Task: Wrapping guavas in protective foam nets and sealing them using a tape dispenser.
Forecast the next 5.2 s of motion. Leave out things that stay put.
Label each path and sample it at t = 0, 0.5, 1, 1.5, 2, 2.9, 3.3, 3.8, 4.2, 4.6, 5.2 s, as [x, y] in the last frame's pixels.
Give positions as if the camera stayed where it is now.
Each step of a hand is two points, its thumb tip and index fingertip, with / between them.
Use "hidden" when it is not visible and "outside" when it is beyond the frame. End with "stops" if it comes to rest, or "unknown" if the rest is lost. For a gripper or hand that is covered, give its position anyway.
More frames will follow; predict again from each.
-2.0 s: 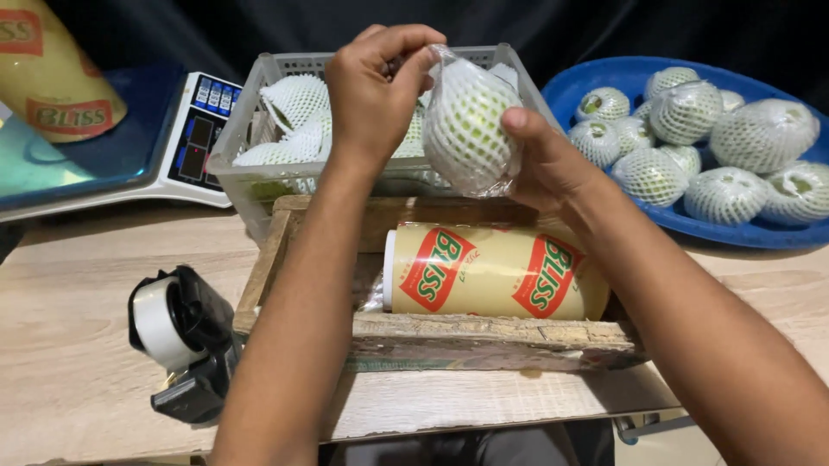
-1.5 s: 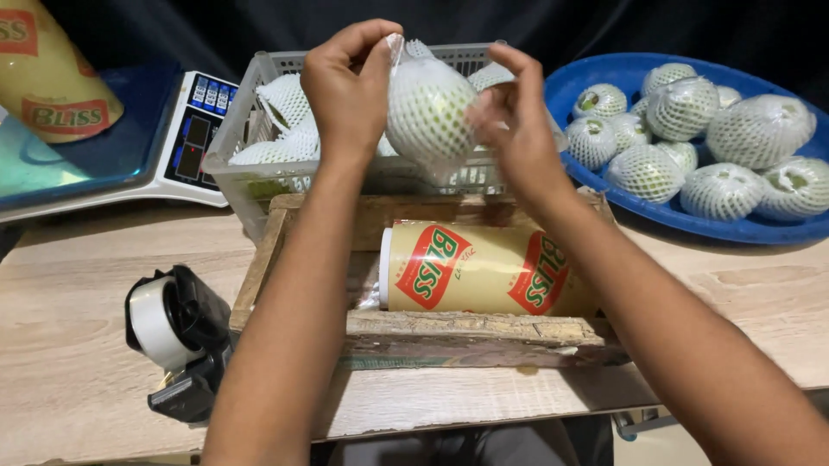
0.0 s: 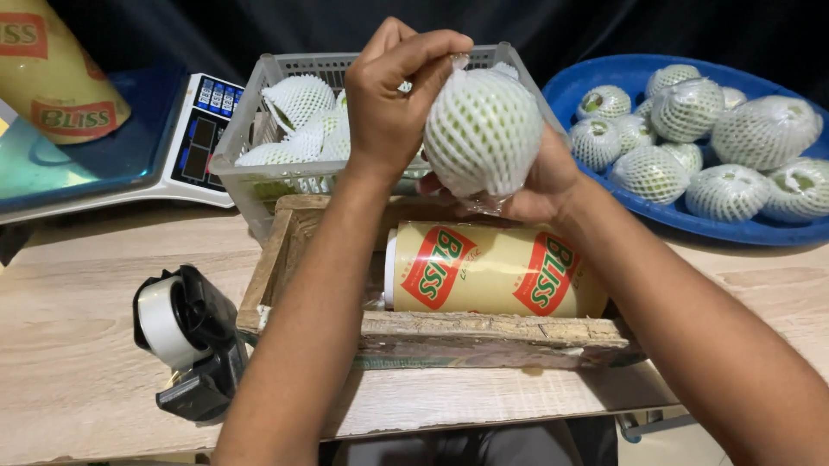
guava in white foam net and clear film: [482, 133] [467, 131] [468, 151] [460, 146] [484, 116] [476, 124] [346, 145] [1, 196] [72, 208] [79, 216] [78, 215]
left hand: [453, 56]/[463, 38] [445, 52]/[453, 34] [464, 72]/[465, 55] [464, 83]/[463, 70] [452, 98]/[464, 80] [447, 124]/[437, 101] [318, 182]/[316, 106] outside [66, 239]/[55, 207] [78, 239]/[53, 207] [73, 239]/[50, 209]
right hand: [525, 73]/[444, 128] [535, 72]/[462, 88] [536, 95]/[444, 94] [473, 149]/[464, 104] [448, 151]/[507, 78] [439, 176]/[492, 80] [391, 243]/[405, 129] [210, 369]/[205, 380] [185, 357]/[179, 373] [158, 370]/[157, 398] [200, 413]/[202, 433]

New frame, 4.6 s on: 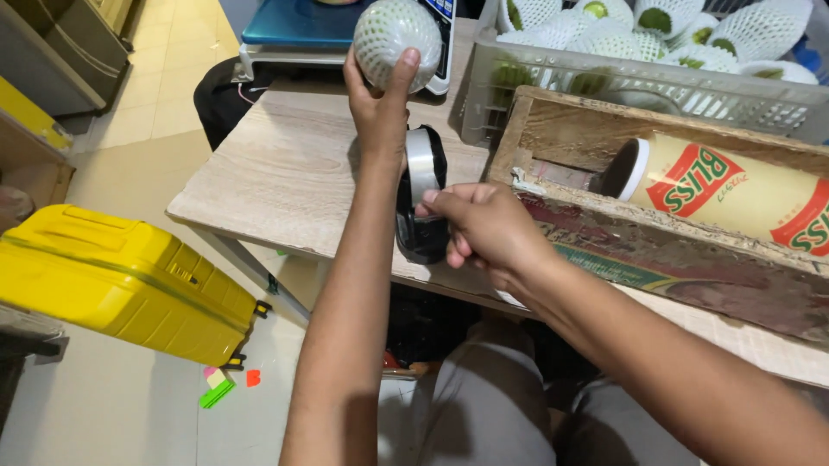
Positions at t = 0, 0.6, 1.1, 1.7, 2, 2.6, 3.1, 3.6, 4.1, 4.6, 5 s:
guava in white foam net and clear film: [396, 45] [394, 45] [397, 45] [502, 59] [600, 88] [598, 117] [591, 123] [606, 127] [624, 136] [716, 65] outside
left hand: [413, 58]/[362, 39] [410, 57]/[357, 41] [409, 58]/[363, 41] [518, 88]/[455, 17] [598, 106]/[543, 48] [619, 139]/[540, 73] [625, 140]/[536, 76] [641, 152]/[552, 80] [647, 157]/[567, 90] [754, 113]/[683, 12] [827, 47]/outside
right hand: [429, 191]/[421, 214] [425, 246]/[423, 262] [432, 257]/[439, 279] [576, 156]/[584, 179] [617, 135]/[618, 169] [664, 111]/[630, 184] [639, 173]/[626, 202] [643, 166]/[641, 198] [660, 183]/[704, 210] [782, 81]/[763, 103] outside

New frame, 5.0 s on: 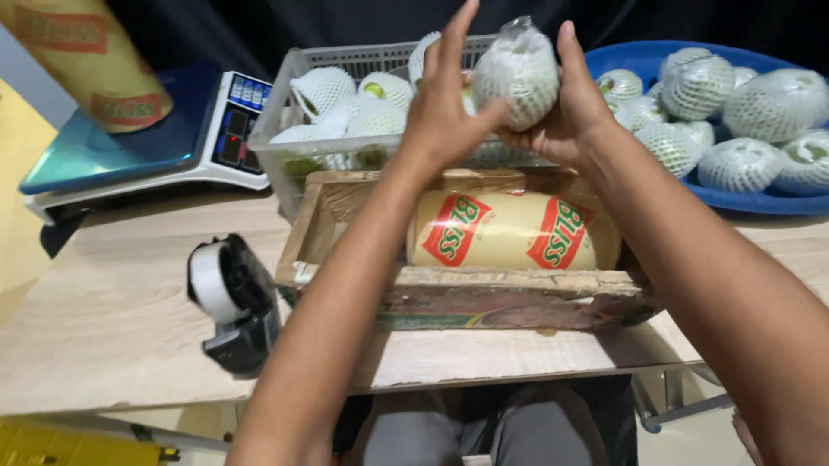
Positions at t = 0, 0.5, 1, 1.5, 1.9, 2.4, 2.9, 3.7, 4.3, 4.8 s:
guava in white foam net and clear film: [516, 80] [532, 89] [510, 113] [522, 117] [516, 117] [516, 114] [517, 123] [516, 127] [516, 95] [500, 92]
left hand: [510, 109]/[477, 9] [521, 48]/[525, 49] [476, 33]/[478, 43] [494, 101]/[509, 86] [481, 49]/[490, 44] [469, 36]/[479, 32] [486, 68]/[496, 65] [504, 84]/[505, 77] [497, 35]/[501, 25] [467, 31]/[475, 27]
right hand: [566, 25]/[504, 54] [549, 84]/[531, 46] [507, 128]/[512, 87] [529, 110]/[522, 87] [518, 116]/[518, 90] [521, 110]/[518, 89] [519, 121]/[513, 95] [520, 110]/[509, 100] [562, 62]/[491, 73] [541, 75]/[546, 34]

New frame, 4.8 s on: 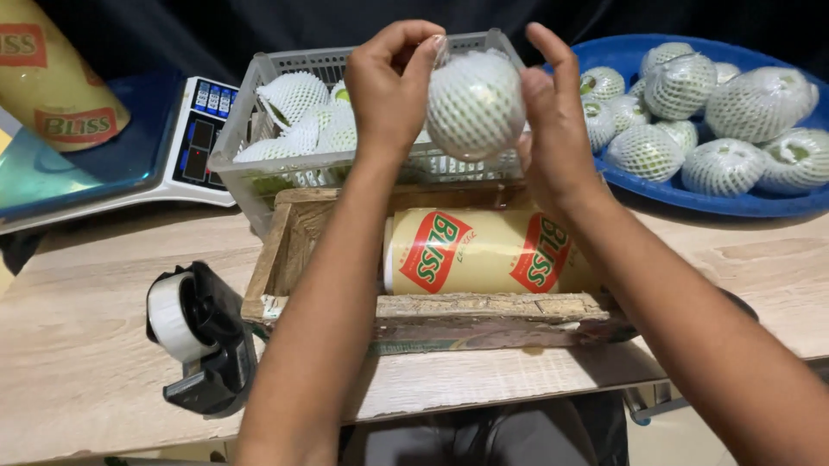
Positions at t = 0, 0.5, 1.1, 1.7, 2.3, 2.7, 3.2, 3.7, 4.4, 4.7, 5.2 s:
guava in white foam net and clear film: [475, 105] [458, 78] [490, 91] [491, 93] [492, 88] [494, 97] [520, 70] [524, 67] [463, 74] [222, 152] [14, 223]
left hand: [438, 39]/[446, 35] [422, 25]/[428, 15] [459, 43]/[461, 34] [465, 45]/[466, 37] [468, 38]/[467, 31] [468, 35]/[470, 29] [481, 50]/[479, 45] [494, 69]/[478, 67] [457, 98]/[442, 88] [269, 212]/[165, 150] [23, 261]/[16, 224]
right hand: [518, 89]/[523, 41] [484, 118]/[510, 58] [547, 69]/[554, 91] [560, 63]/[544, 87] [548, 72]/[540, 73] [545, 70]/[473, 84] [511, 102]/[560, 38] [524, 101]/[567, 32] [524, 101]/[542, 19] [395, 241]/[376, 235] [204, 369]/[210, 384]

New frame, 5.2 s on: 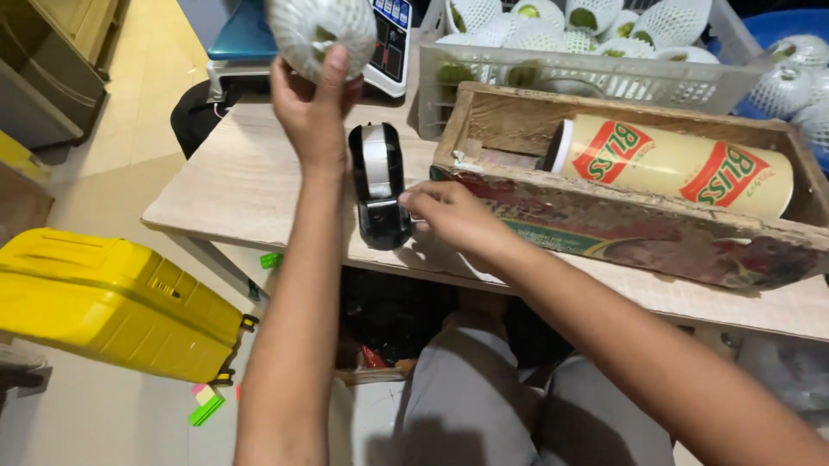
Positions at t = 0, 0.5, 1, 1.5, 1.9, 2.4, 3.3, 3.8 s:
guava in white foam net and clear film: [324, 31] [348, 60] [355, 63] [354, 60] [401, 52] [573, 107] [567, 115] [565, 118]
left hand: [340, 54]/[306, 41] [361, 81]/[330, 73] [371, 84]/[335, 75] [368, 78]/[329, 69] [417, 72]/[367, 39] [590, 136]/[541, 74] [568, 127]/[536, 86] [579, 124]/[538, 94]
right hand: [401, 196]/[396, 213] [380, 176]/[372, 196] [379, 209]/[373, 226] [393, 237]/[397, 258] [472, 217]/[458, 203] [593, 138]/[613, 63] [571, 143]/[612, 84] [588, 167]/[603, 100]

